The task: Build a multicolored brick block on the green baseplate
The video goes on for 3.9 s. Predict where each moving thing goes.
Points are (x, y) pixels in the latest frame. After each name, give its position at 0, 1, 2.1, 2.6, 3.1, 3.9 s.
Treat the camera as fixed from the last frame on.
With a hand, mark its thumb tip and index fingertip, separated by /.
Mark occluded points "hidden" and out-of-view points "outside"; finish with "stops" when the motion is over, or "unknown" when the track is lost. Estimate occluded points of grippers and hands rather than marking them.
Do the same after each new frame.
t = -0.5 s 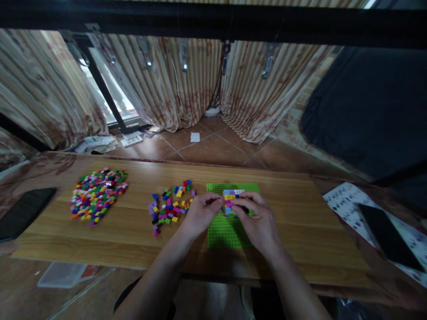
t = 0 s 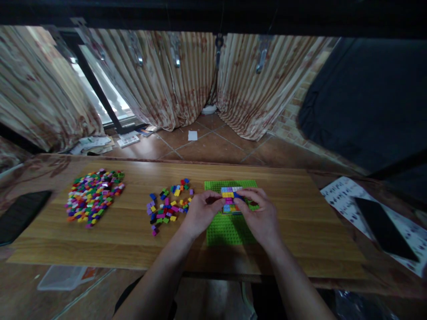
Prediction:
left hand: (229, 201)/(226, 202) (227, 199)/(224, 202) (219, 192)/(224, 185) (193, 185)/(204, 182) (135, 179)/(140, 178) (164, 183)/(168, 184)
right hand: (237, 198)/(236, 194) (231, 197)/(239, 186) (252, 195)/(243, 185) (240, 200)/(242, 186) (178, 224)/(173, 219) (182, 217)/(177, 216)

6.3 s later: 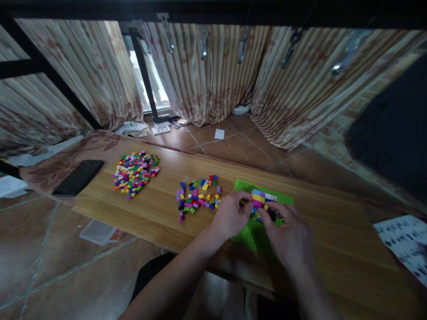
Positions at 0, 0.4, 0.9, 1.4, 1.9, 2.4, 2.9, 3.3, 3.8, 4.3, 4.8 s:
yellow brick: (266, 207) (248, 212) (215, 212) hidden hidden hidden hidden hidden hidden (218, 211) (218, 211)
left hand: (252, 204)/(257, 204) (213, 182)/(217, 181) (209, 194)/(213, 198) (206, 208)/(211, 208) (210, 210)/(212, 211) (211, 213)/(214, 212) (209, 209)/(212, 209) (208, 208)/(211, 208) (209, 208)/(211, 210) (203, 199)/(207, 201) (202, 196)/(206, 199)
right hand: (262, 208)/(265, 206) (249, 216)/(246, 211) (218, 215)/(214, 212) (219, 214)/(216, 208) (222, 213)/(219, 210) (222, 213)/(220, 213) (221, 214)/(217, 208) (219, 215)/(214, 208) (220, 215)/(216, 212) (221, 204)/(216, 201) (219, 200)/(214, 198)

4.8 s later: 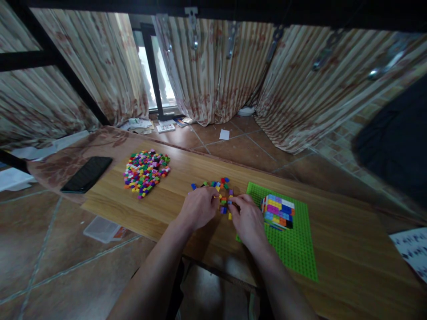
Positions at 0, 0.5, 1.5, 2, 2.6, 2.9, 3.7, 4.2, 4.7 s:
small light blue brick: (230, 203) (251, 209) (282, 210) (287, 215) (287, 215) (287, 215) (287, 215) hidden hidden
left hand: (215, 199)/(219, 202) (254, 205)/(243, 218) (266, 203)/(263, 198) (271, 205)/(270, 202) (278, 207)/(267, 199) (277, 208)/(266, 198) (270, 203)/(270, 204) stops
right hand: (232, 204)/(226, 201) (252, 212)/(247, 207) (282, 213)/(279, 206) (298, 212)/(292, 207) (287, 211)/(289, 203) (286, 211)/(289, 203) (295, 211)/(288, 203) (290, 210)/(285, 204) (287, 209)/(287, 201)

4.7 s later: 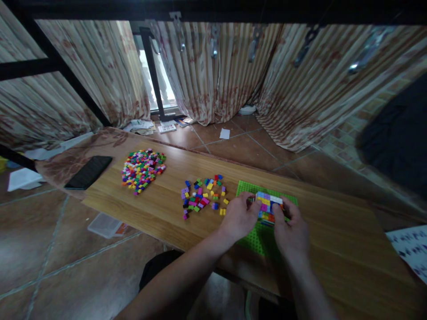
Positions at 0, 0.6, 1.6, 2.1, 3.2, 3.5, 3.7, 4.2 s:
light blue brick: hidden hidden hidden (256, 196) (267, 208) stops
left hand: (259, 201)/(258, 200) (211, 179)/(216, 178) (210, 183)/(212, 183) (258, 194)/(257, 193) (255, 195)/(252, 191) (259, 203)/(256, 195) stops
right hand: (276, 204)/(278, 197) (273, 204)/(275, 199) (277, 203)/(275, 199) (277, 209)/(280, 197) (273, 212)/(272, 207) (268, 212)/(268, 206) (269, 213)/(271, 205) (274, 213)/(270, 213)

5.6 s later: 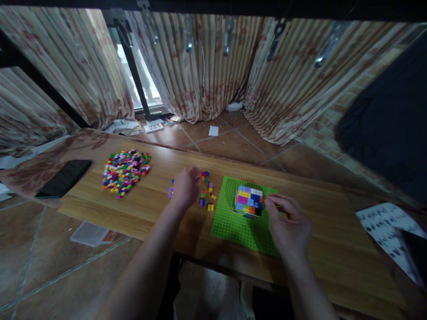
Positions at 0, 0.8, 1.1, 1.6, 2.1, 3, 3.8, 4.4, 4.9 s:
dark blue brick: hidden (191, 180) (199, 178) (233, 187) (256, 197) (256, 198) stops
left hand: (200, 178)/(203, 174) (191, 183)/(195, 182) (204, 182)/(205, 182) (235, 189)/(234, 185) (253, 197)/(253, 191) (246, 193)/(243, 184) (253, 196)/(246, 184) stops
right hand: (270, 200)/(266, 201) (276, 198)/(272, 199) (274, 198)/(269, 198) (256, 203)/(255, 198) (262, 202)/(259, 197) (264, 204)/(260, 201) (261, 202)/(260, 203) (262, 197)/(260, 199) (262, 196)/(260, 200)

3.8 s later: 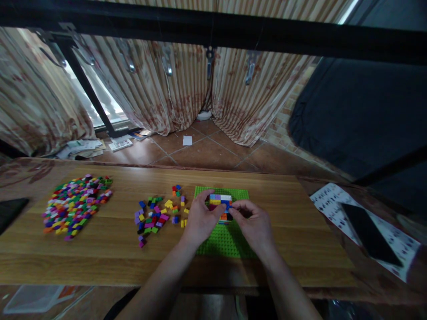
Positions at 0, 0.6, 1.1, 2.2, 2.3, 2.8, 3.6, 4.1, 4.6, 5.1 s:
small magenta brick: hidden hidden hidden hidden hidden hidden (161, 222) (162, 220) (171, 216) (206, 216)
left hand: (223, 204)/(216, 192) (224, 204)/(217, 192) (224, 204)/(218, 194) (204, 193)/(207, 190) (196, 188)/(198, 187) (155, 180)/(157, 178) (140, 192)/(145, 192) (142, 195)/(145, 195) (173, 206)/(174, 215) (209, 215)/(210, 214)
right hand: (230, 208)/(230, 209) (230, 203)/(231, 205) (230, 203)/(231, 206) (241, 198)/(239, 201) (244, 199)/(241, 200) (192, 234)/(183, 230) (169, 230)/(166, 223) (167, 221)/(164, 219) (177, 220)/(172, 217) (209, 220)/(205, 216)

